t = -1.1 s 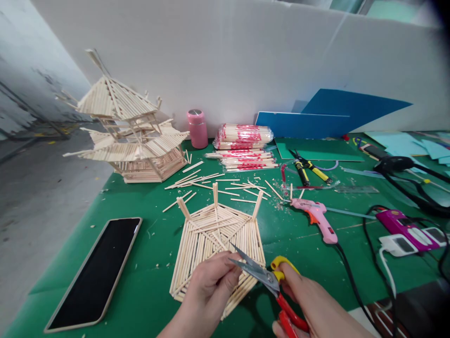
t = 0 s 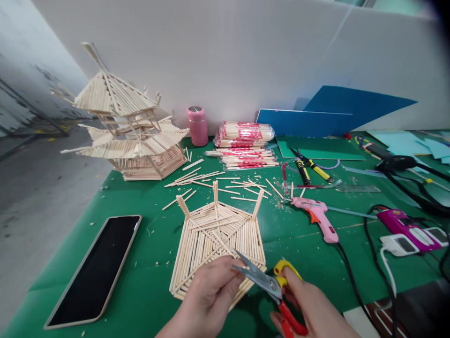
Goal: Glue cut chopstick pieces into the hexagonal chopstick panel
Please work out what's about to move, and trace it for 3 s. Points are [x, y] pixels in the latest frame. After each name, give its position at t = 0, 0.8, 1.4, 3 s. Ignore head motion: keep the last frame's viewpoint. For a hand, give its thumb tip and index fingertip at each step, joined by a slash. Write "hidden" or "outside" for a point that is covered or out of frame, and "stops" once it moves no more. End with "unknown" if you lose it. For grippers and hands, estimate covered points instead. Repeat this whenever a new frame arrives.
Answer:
red and yellow handled scissors: [275, 287] [307, 250] [277, 220] [277, 220]
pink hot glue gun: [316, 210] [316, 210] [316, 210] [317, 219]
strip of joined chopstick pieces: [243, 270] [242, 254] [199, 267] [229, 244]
left hand: [239, 276]/[255, 287] [252, 251]/[256, 263] [196, 242]/[204, 231] [232, 231]/[235, 233]
right hand: [284, 323]/[274, 290] [302, 267]/[304, 257] [269, 263]/[264, 260] [319, 248]/[312, 232]

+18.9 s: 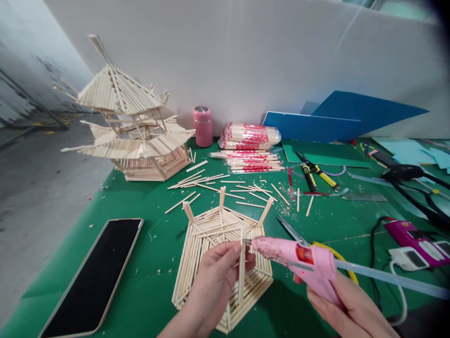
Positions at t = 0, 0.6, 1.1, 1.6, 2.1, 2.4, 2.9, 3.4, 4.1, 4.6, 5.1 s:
pink hot glue gun: hidden [309, 251] [314, 250] [337, 259] [344, 234] stops
strip of joined chopstick pieces: [243, 265] [243, 266] [244, 264] [246, 270] [216, 262] [217, 261] [207, 264] [221, 261] [233, 264] [234, 259] [233, 258]
single cut chopstick piece: hidden hidden hidden hidden [239, 266] [239, 266] [231, 260] [251, 282] [249, 280] [246, 270] [238, 271]
left hand: [245, 246]/[244, 248] [245, 248]/[246, 250] [245, 248]/[246, 248] [245, 251]/[244, 251] [215, 245]/[217, 239] [213, 244]/[214, 239] [205, 248]/[205, 243] [217, 246]/[220, 246] [231, 248]/[232, 249] [231, 241]/[232, 242] [232, 242]/[233, 241]

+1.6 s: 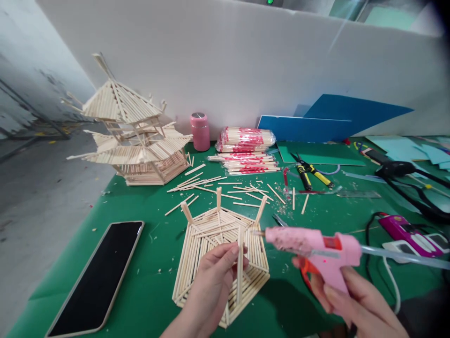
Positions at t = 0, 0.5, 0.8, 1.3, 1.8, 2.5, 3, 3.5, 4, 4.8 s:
pink hot glue gun: [326, 251] [337, 229] stops
strip of joined chopstick pieces: [240, 264] [212, 258] [213, 257] [204, 260] [217, 257] [228, 259] [229, 255] [229, 254] [229, 255] [232, 258]
single cut chopstick piece: hidden [234, 261] [234, 261] [227, 256] [243, 272] [240, 270] [239, 262] [231, 263] [230, 259] [233, 265]
left hand: [240, 247]/[239, 247] [212, 242]/[213, 237] [209, 241]/[211, 237] [202, 245]/[202, 241] [214, 243]/[216, 243] [227, 245]/[228, 245] [226, 238]/[228, 240] [228, 238]/[229, 238] [229, 241]/[230, 239] [230, 239]/[231, 242]
right hand: [330, 279]/[315, 266] [339, 243]/[343, 245] [285, 256]/[283, 256] [237, 257]/[237, 262] [244, 263]/[250, 273] [240, 255]/[246, 266] [237, 249]/[243, 257] [235, 254]/[241, 265] [235, 254]/[240, 266] [241, 250]/[249, 255]

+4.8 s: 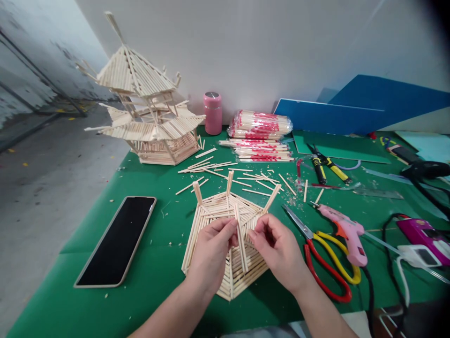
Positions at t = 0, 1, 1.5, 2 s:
strip of joined chopstick pieces: [240, 239] [244, 232] [245, 233] [262, 244]
single cut chopstick piece: [244, 245] [247, 235] [249, 236] [271, 246]
left hand: [239, 222]/[240, 224] [248, 222]/[245, 227] [248, 225]/[245, 231] [264, 254]/[269, 254]
right hand: [250, 233]/[257, 239] [244, 256]/[256, 267] [244, 261]/[253, 272] [266, 250]/[261, 238]

